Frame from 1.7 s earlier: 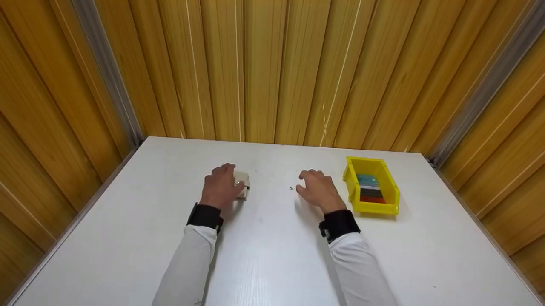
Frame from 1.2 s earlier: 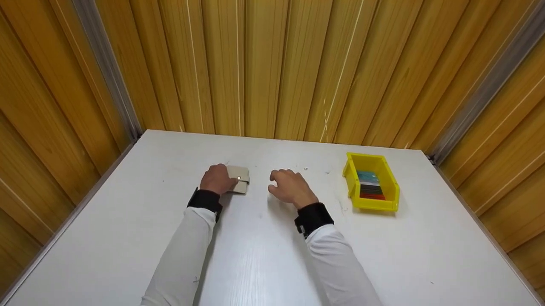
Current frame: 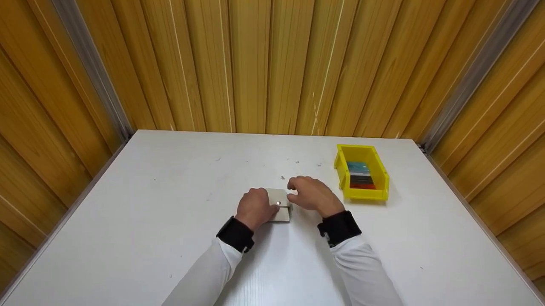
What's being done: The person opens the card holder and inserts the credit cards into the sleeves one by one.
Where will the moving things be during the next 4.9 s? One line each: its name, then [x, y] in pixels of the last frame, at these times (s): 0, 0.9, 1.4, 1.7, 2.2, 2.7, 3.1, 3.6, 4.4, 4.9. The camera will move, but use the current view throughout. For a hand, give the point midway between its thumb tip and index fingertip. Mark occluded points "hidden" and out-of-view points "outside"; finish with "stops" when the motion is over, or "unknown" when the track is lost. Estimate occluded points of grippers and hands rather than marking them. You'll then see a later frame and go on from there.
beige card holder with clear sleeves: [276, 205] [281, 212] [281, 212] [280, 212] [280, 212] [278, 207] [280, 207] [282, 209] [269, 204] [266, 201]
left hand: [276, 210] [285, 212] [285, 213] [285, 213] [284, 213] [282, 212] [285, 210] [290, 209] [264, 182] [256, 200]
right hand: [293, 196] [283, 209] [284, 209] [283, 209] [283, 210] [297, 208] [299, 212] [299, 212] [299, 211] [298, 202]

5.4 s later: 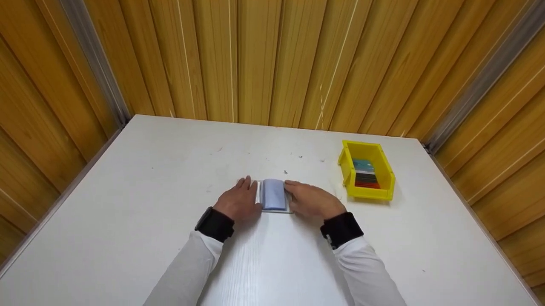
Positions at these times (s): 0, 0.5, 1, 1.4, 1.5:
left hand: [262, 195] [262, 197] [263, 192] [271, 182] [279, 180]
right hand: [290, 195] [291, 196] [297, 195] [312, 176] [328, 166]

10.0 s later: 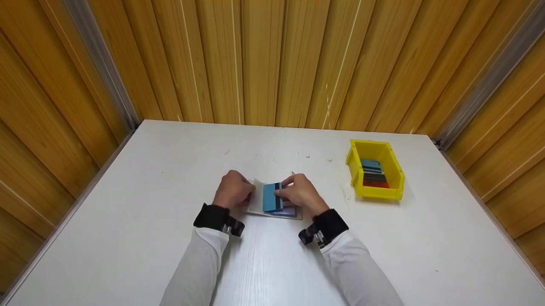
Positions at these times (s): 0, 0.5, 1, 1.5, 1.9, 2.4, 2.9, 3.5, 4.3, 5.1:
teal card with black stripe: [272, 197] [275, 196] [274, 197] [273, 196] [274, 198] [271, 197] [273, 196] [269, 195] [262, 194] [254, 195]

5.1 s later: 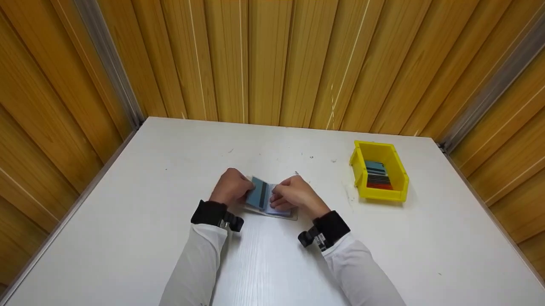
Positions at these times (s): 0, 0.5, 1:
left hand: [254, 193] [246, 193] [256, 174]
right hand: [277, 196] [285, 190] [300, 172]

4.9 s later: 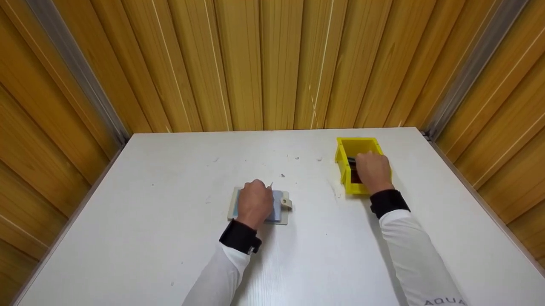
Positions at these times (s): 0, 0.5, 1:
left hand: [273, 195] [269, 198] [263, 199]
right hand: [367, 163] [368, 162] [370, 149]

